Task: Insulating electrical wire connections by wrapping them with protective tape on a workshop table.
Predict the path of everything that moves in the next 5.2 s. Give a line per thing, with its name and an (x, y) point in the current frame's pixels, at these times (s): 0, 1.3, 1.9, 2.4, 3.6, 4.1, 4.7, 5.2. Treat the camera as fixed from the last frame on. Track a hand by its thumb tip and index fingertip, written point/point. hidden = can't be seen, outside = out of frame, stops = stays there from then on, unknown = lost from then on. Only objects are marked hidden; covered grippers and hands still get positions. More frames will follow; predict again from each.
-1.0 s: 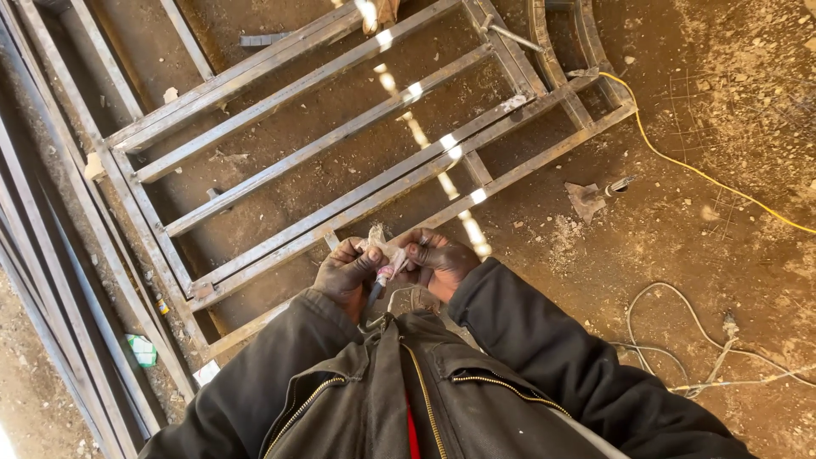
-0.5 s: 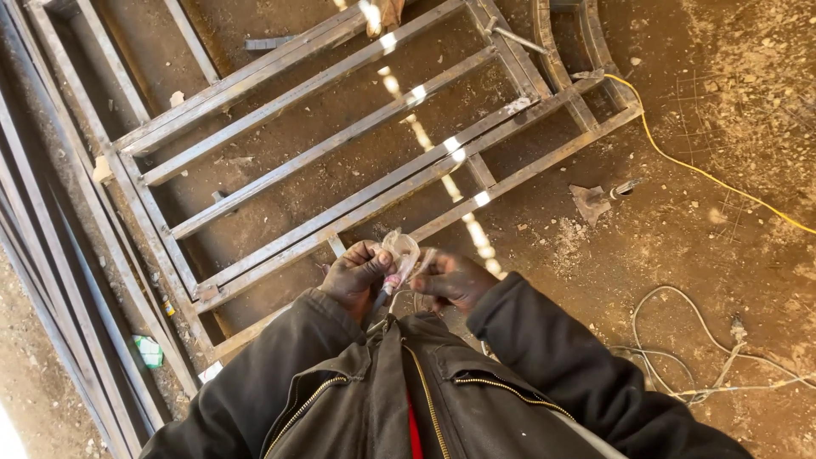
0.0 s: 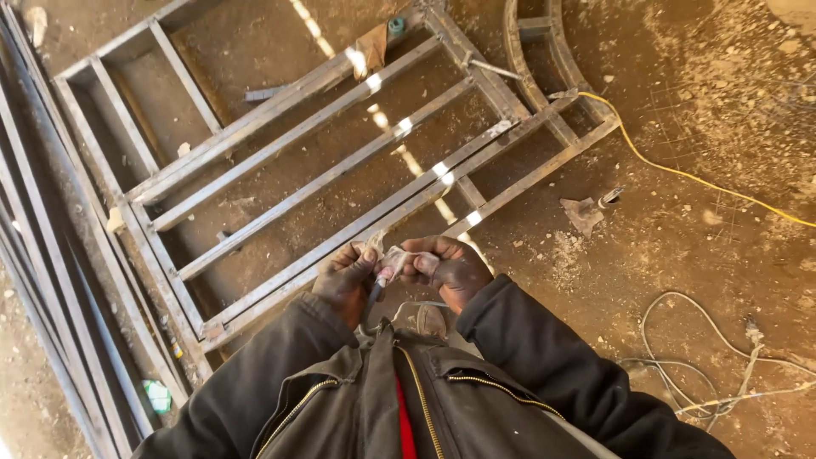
grey electrical cable with spliced end: (381, 279) (375, 297) (374, 282) (373, 287) (388, 308) (393, 299) (370, 275) (366, 277)
translucent pinkish plastic wrapping strip: (399, 261) (398, 273) (394, 271) (387, 271) (399, 296) (398, 279) (383, 252) (374, 264)
left hand: (375, 249)/(374, 259) (370, 269)/(367, 279) (368, 255)/(364, 268) (374, 251)/(370, 262) (402, 298)/(400, 294) (397, 290)/(386, 285) (376, 261)/(369, 268) (385, 270)/(375, 274)
right hand: (413, 260)/(409, 248) (396, 297)/(405, 280) (403, 252)/(409, 260) (369, 275)/(382, 281) (377, 278)/(372, 276) (395, 268)/(399, 267) (381, 282)/(397, 262) (373, 273)/(376, 271)

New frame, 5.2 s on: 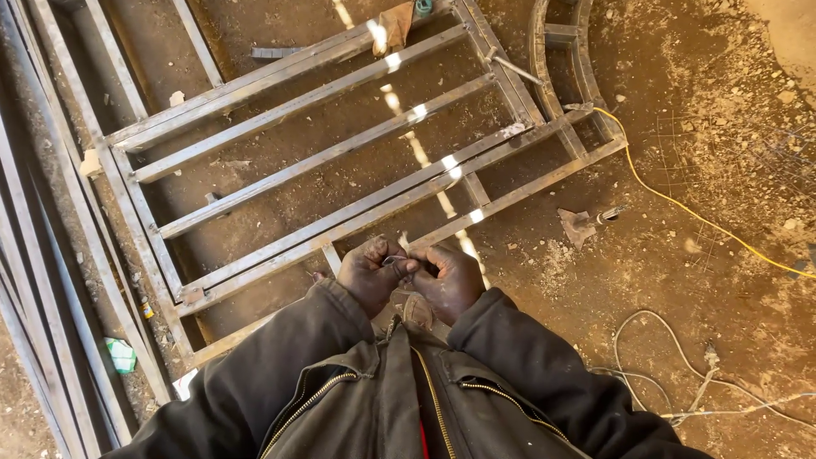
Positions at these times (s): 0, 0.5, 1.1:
grey electrical cable with spliced end: (398, 264) (403, 273) (399, 284)
translucent pinkish plastic wrapping strip: (407, 252) (413, 279) (414, 281)
right hand: (406, 261)/(408, 260) (414, 282)/(407, 283) (427, 279)/(432, 287)

